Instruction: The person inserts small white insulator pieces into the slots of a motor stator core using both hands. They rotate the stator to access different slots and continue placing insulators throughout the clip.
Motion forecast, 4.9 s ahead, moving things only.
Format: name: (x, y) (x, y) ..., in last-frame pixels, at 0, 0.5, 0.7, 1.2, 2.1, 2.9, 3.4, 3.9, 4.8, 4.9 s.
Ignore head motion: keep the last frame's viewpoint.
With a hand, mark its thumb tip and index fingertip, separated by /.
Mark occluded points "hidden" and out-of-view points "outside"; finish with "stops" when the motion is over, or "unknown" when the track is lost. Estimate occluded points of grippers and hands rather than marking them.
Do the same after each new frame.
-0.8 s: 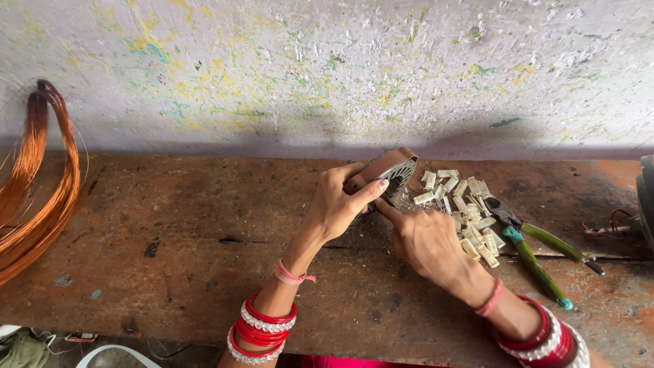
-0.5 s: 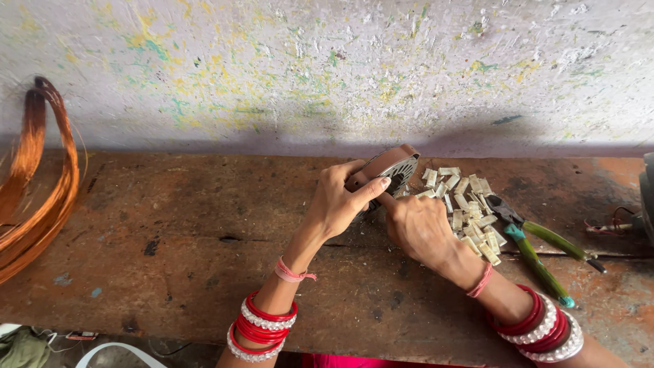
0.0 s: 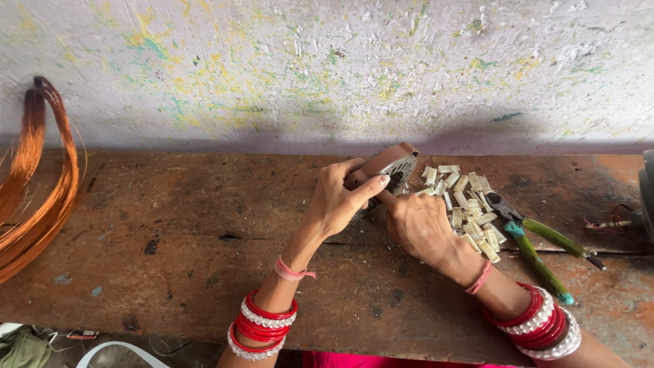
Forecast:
right hand: (402, 207)/(381, 185) (393, 216)/(378, 191) (406, 218)/(383, 192) (402, 210)/(378, 188) (386, 205)/(381, 188) (391, 200)/(379, 191) (390, 199)/(379, 191) (408, 209)/(375, 185) (391, 203)/(373, 193) (384, 219)/(368, 206)

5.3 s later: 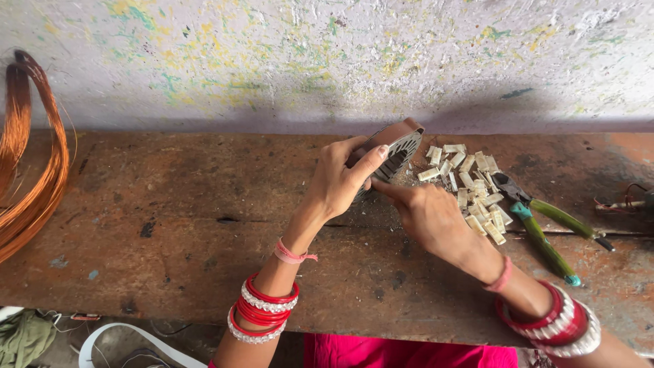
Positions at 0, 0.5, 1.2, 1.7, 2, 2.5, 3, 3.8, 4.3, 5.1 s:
motor stator core: (389, 150) (389, 150) (390, 149) (390, 148) (392, 149) (392, 149) (391, 150) (390, 148) (377, 166) (391, 149)
left hand: (383, 150)/(381, 159) (383, 148)/(384, 156) (384, 148)/(382, 156) (383, 148)/(384, 154) (386, 151)/(383, 159) (386, 150)/(384, 158) (385, 149)/(383, 160) (388, 150)/(386, 153) (376, 154)/(374, 170) (383, 157)/(370, 160)
right hand: (394, 196)/(372, 179) (400, 200)/(378, 180) (400, 177)/(378, 164) (393, 175)/(379, 168) (404, 183)/(382, 169) (401, 181)/(383, 173) (402, 182)/(381, 158) (424, 203)/(395, 171) (411, 205)/(381, 172) (385, 203)/(373, 183)

